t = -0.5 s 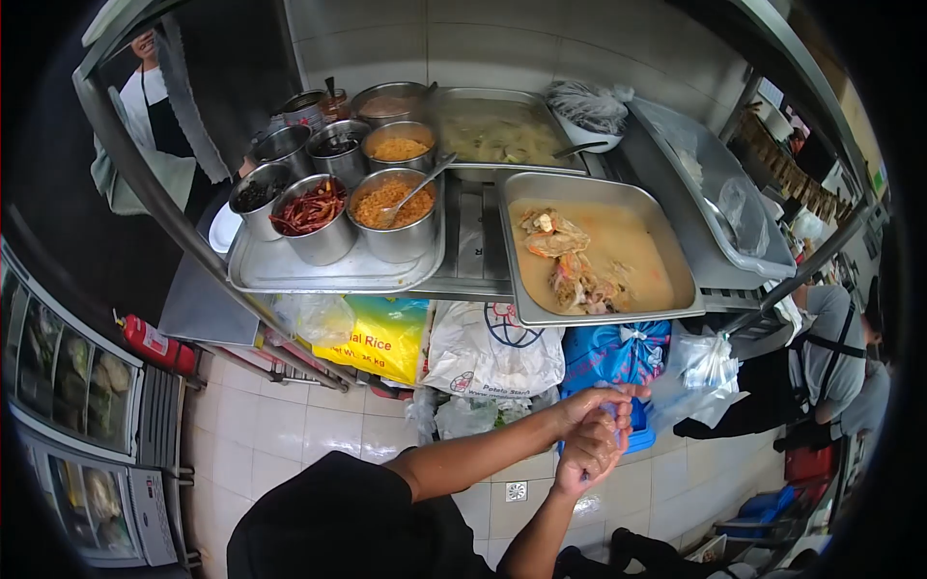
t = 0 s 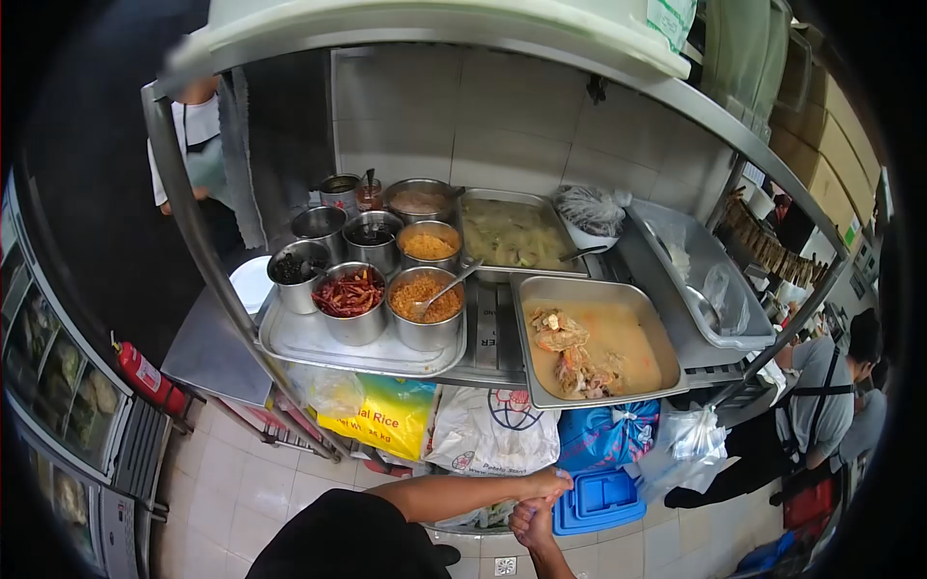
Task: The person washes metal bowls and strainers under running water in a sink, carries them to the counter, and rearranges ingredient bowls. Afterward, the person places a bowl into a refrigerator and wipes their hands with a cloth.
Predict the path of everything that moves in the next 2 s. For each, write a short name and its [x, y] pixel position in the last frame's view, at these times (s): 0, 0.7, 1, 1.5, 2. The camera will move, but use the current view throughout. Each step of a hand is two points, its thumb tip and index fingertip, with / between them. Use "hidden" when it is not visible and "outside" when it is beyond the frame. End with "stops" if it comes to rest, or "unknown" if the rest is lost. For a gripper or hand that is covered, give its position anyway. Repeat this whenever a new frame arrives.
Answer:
small purple cloth: [572, 511] [535, 539] outside outside outside
left hand: [571, 485]/[571, 489] [554, 523]/[546, 524] outside outside outside
right hand: [530, 498]/[531, 511] [511, 542]/[541, 539] outside outside outside

